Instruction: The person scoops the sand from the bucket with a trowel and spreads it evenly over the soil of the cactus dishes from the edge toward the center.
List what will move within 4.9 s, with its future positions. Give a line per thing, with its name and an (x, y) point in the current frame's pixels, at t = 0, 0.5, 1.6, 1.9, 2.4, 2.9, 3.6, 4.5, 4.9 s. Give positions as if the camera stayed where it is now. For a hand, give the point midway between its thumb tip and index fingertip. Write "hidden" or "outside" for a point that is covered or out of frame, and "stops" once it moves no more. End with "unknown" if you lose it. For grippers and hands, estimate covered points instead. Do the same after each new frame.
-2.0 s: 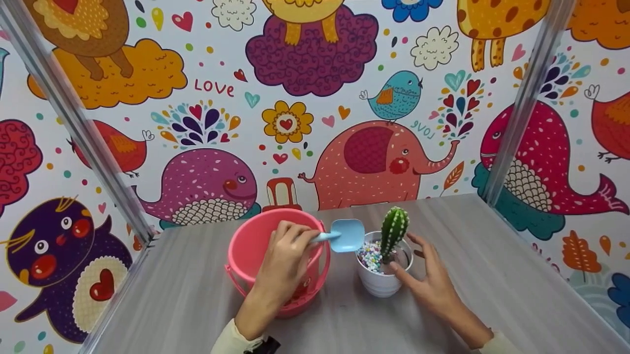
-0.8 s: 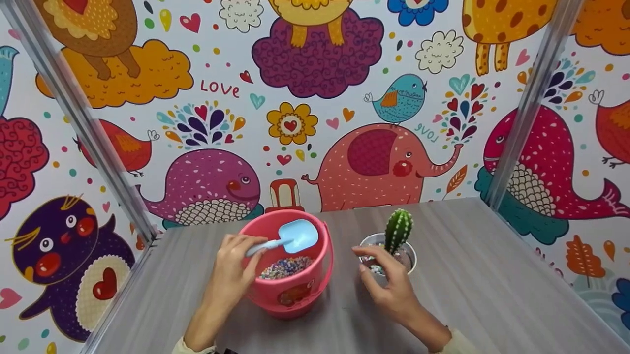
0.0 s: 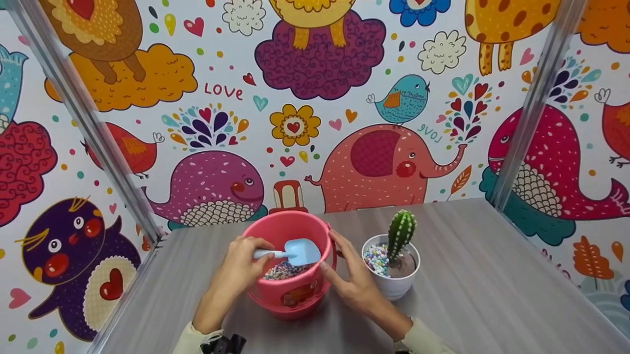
light blue plastic trowel: (294, 253) (291, 264) (276, 269) (283, 266) (291, 266) (293, 262) (293, 257) (291, 247) (292, 245)
left hand: (273, 259) (272, 266) (263, 265) (268, 261) (283, 270) (285, 264) (282, 259) (272, 255) (271, 253)

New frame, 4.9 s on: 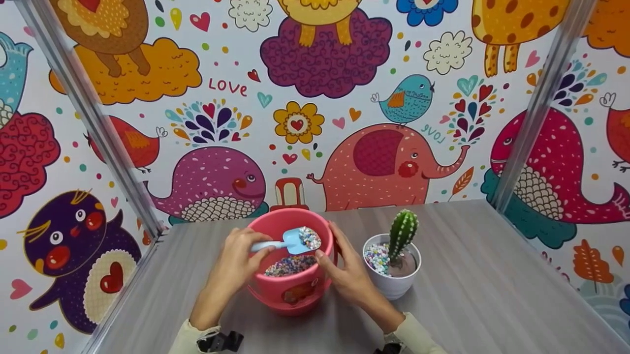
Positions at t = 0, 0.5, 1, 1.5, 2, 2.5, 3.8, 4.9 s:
light blue plastic trowel: (293, 242) (294, 240) (299, 235) (304, 237) (318, 240) (334, 242) (356, 248) (351, 250)
left hand: (272, 249) (273, 249) (277, 246) (280, 247) (295, 250) (311, 250) (343, 254) (338, 254)
right hand: (323, 241) (324, 242) (329, 256) (347, 278) (400, 270) (420, 257) (402, 263) (400, 264)

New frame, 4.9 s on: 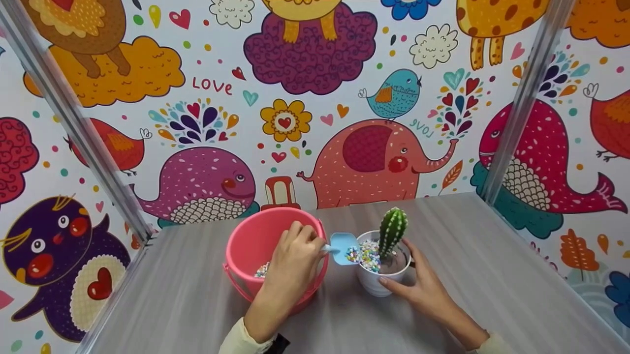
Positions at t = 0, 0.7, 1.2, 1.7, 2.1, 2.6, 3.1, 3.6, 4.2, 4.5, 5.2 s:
light blue plastic trowel: (341, 248) (341, 244) (343, 246) (351, 248) (352, 248) (343, 244) (332, 239) (307, 234) (282, 238) (282, 247) (280, 261)
left hand: (328, 252) (330, 250) (332, 252) (338, 255) (340, 257) (328, 252) (312, 250) (284, 246) (261, 248) (262, 253) (265, 262)
right hand: (391, 260) (393, 260) (393, 260) (393, 260) (392, 260) (397, 256) (398, 262) (365, 269) (328, 259) (314, 250) (313, 240)

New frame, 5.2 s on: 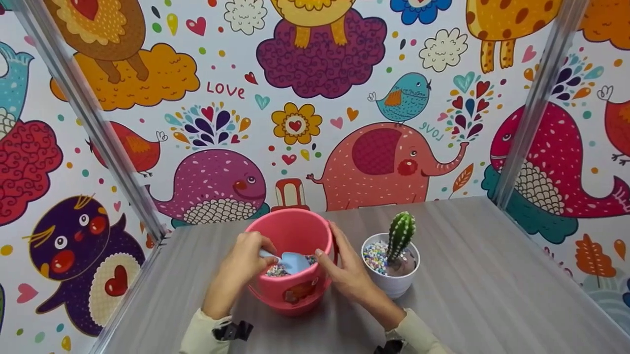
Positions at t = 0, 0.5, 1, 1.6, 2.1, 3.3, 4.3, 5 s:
light blue plastic trowel: (289, 262) (275, 265) (278, 266) (285, 266) (295, 260) (295, 254) (293, 245) (295, 238)
left hand: (275, 262) (262, 258) (264, 260) (277, 267) (285, 263) (284, 256) (273, 251) (275, 246)
right hand: (322, 241) (322, 240) (323, 241) (323, 241) (323, 241) (323, 241) (324, 242) (329, 258)

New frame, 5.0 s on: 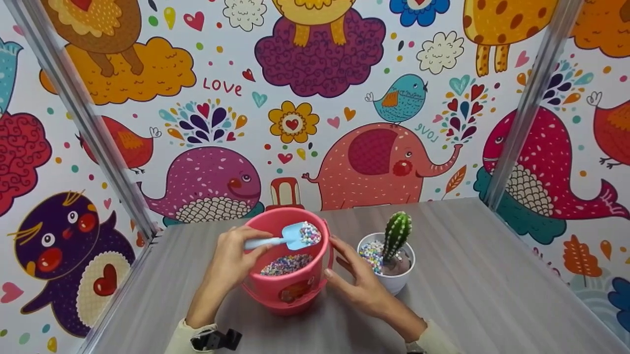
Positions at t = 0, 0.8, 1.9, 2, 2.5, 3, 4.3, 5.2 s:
light blue plastic trowel: (292, 237) (295, 234) (338, 245) (339, 246) (347, 248) (351, 252) (350, 245) (349, 244)
left hand: (271, 245) (273, 244) (316, 253) (319, 253) (332, 253) (339, 257) (337, 251) (336, 251)
right hand: (326, 257) (372, 277) (404, 254) (403, 254) (400, 259) (397, 262) stops

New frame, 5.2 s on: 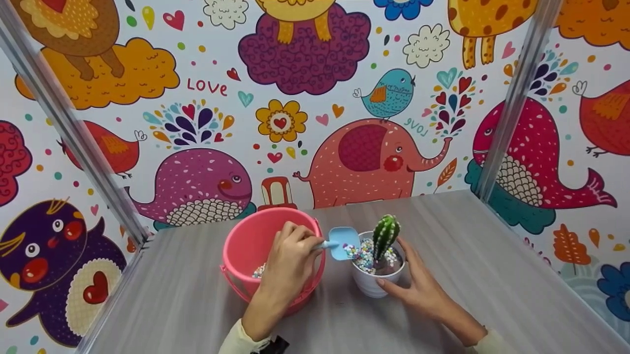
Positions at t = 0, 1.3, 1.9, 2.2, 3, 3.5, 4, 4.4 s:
light blue plastic trowel: (340, 243) (342, 246) (338, 240) (343, 244) (346, 245) (331, 237) (313, 233) (296, 237)
left hand: (326, 250) (330, 253) (327, 249) (331, 253) (333, 257) (313, 249) (292, 247) (273, 251)
right hand: (387, 260) (386, 260) (385, 261) (385, 261) (385, 262) (386, 259) (381, 272) (360, 283)

